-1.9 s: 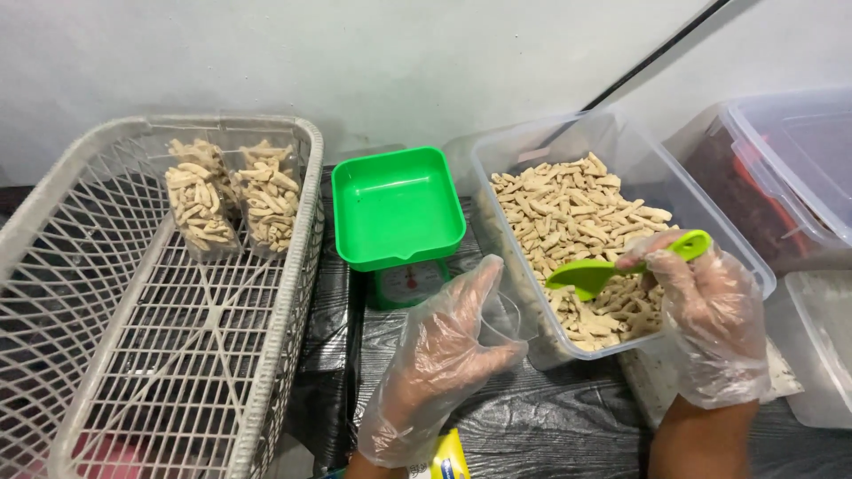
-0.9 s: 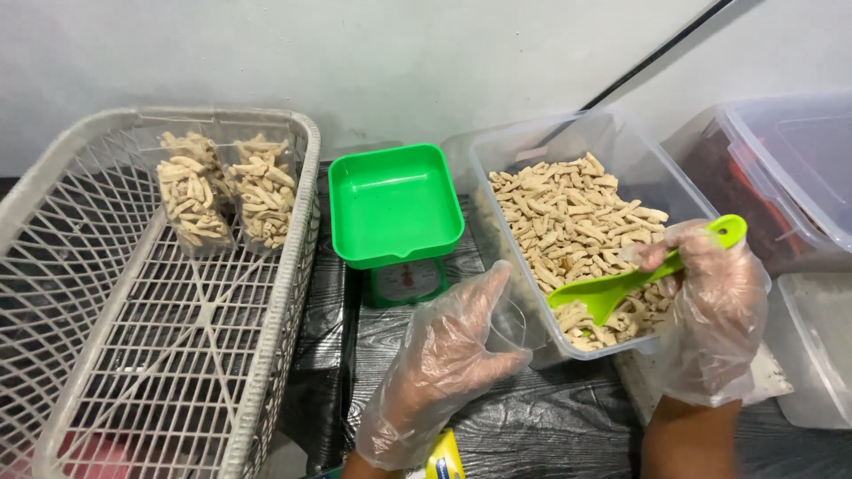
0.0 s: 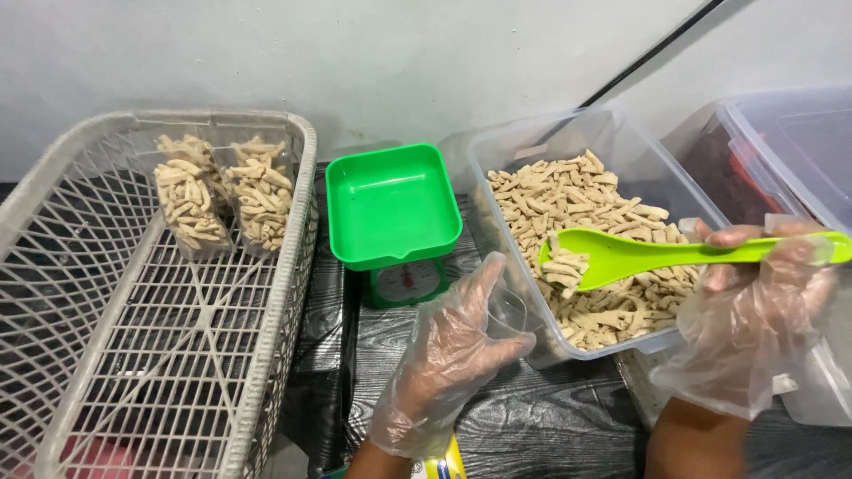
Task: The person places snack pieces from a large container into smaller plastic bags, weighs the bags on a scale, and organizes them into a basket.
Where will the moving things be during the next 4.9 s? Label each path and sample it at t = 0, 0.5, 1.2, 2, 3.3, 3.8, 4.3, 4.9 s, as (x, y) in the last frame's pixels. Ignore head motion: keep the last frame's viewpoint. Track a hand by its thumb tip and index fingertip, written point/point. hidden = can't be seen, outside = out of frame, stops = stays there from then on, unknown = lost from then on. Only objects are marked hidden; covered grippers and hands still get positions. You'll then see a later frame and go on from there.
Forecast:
lime green plastic spoon: (672, 254) (614, 310) (579, 272) (647, 282) (661, 262) (629, 302) (646, 278) (577, 278)
right hand: (814, 252)/(775, 238) (687, 352)/(693, 335) (626, 281)/(597, 281) (701, 295)/(685, 268) (798, 248)/(745, 230) (726, 364)/(715, 325) (745, 324)/(683, 304) (611, 279)/(592, 292)

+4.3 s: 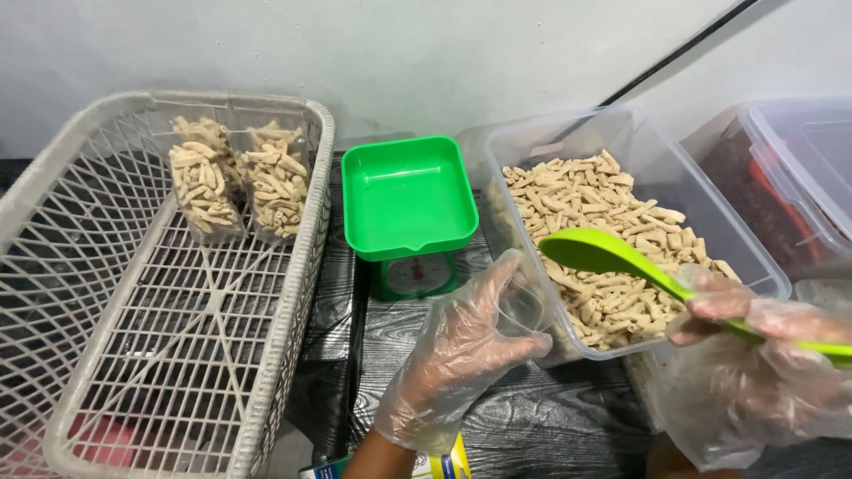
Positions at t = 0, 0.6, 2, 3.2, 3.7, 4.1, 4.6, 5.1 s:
lime green plastic spoon: (666, 282) (597, 279) (658, 270) (689, 281) (615, 326) (611, 322) (597, 264) (640, 289)
left hand: (547, 344)/(518, 253) (548, 343)/(521, 256) (548, 346)/(522, 260) (545, 342)/(519, 260) (554, 330)/(514, 248) (550, 326)/(519, 251) stops
right hand: (767, 332)/(703, 310) (633, 281)/(613, 293) (735, 230)/(717, 234) (844, 306)/(815, 274) (682, 374)/(656, 348) (672, 418)/(681, 391) (641, 262)/(624, 271) (680, 234)/(656, 257)

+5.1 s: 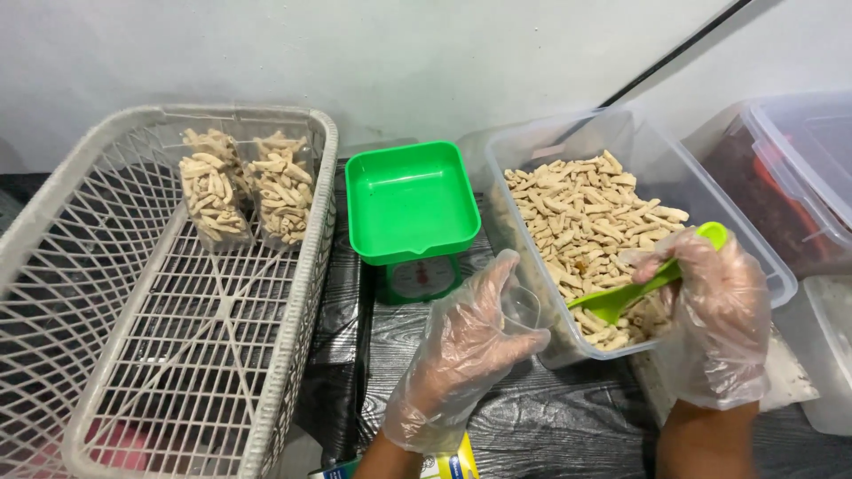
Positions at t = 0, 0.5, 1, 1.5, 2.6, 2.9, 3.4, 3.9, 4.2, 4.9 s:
lime green plastic spoon: (642, 287) (685, 265) (677, 281) (628, 318) (640, 286) (664, 287) (665, 277) (691, 259) (684, 277) (629, 323)
left hand: (547, 330)/(523, 264) (539, 341)/(489, 290) (550, 337)/(525, 257) (547, 329)/(532, 258) (539, 344)/(504, 267) (540, 342)/(514, 265) (541, 343)/(514, 267) (541, 341)/(519, 265) (545, 322)/(525, 263) (557, 330)/(536, 257)
right hand: (680, 232)/(657, 255) (798, 253)/(769, 224) (839, 312)/(794, 278) (719, 381)/(708, 364) (693, 254)/(681, 263) (731, 253)/(711, 249) (750, 233)/(717, 233) outside/(797, 233) (835, 299)/(791, 267) (701, 404)/(696, 379)

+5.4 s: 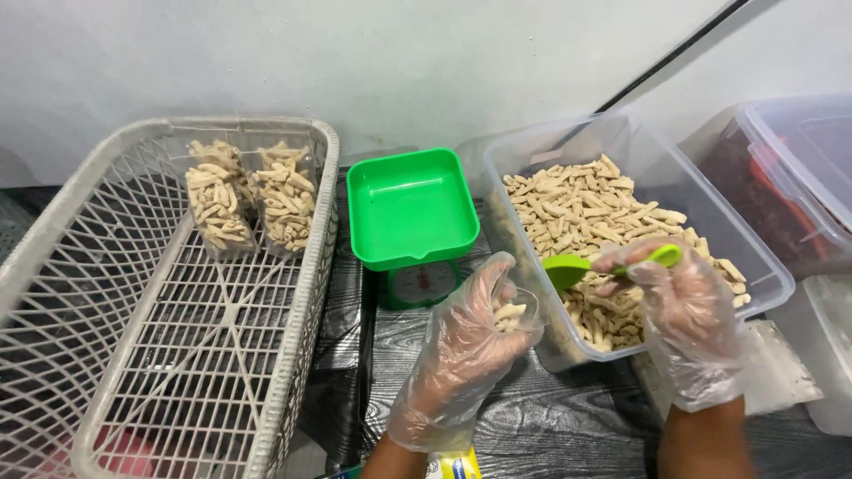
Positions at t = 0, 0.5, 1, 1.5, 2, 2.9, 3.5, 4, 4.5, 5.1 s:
lime green plastic spoon: (596, 266) (621, 285) (636, 291) (636, 290) (662, 278) (637, 321) (648, 277) (655, 285) (650, 279) (682, 261)
left hand: (534, 311)/(510, 261) (536, 311)/(508, 260) (538, 314)/(512, 260) (538, 313)/(514, 262) (545, 316)/(524, 268) (552, 330)/(521, 252) (536, 327)/(518, 266) (536, 333)/(517, 266) (537, 336)/(518, 267) (544, 340)/(523, 267)
right hand: (648, 263)/(631, 263) (667, 278)/(650, 283) (690, 276)/(675, 279) (692, 262)/(683, 254) (746, 227)/(722, 238) (731, 423)/(739, 387) (677, 275)/(664, 286) (704, 233)/(696, 248) (706, 220)/(686, 241) (843, 285)/(797, 235)

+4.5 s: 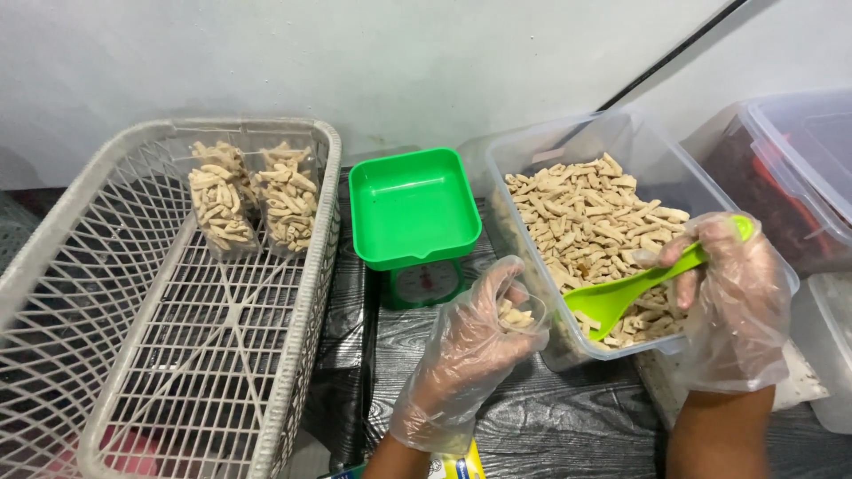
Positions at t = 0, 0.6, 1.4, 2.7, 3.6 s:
lime green plastic spoon: (652, 278) (684, 259) (672, 288) (655, 281) (683, 268)
right hand: (708, 218)/(689, 239) (847, 283)/(800, 232) (802, 383)/(716, 327) (713, 232)/(704, 238) (845, 293)/(804, 259)

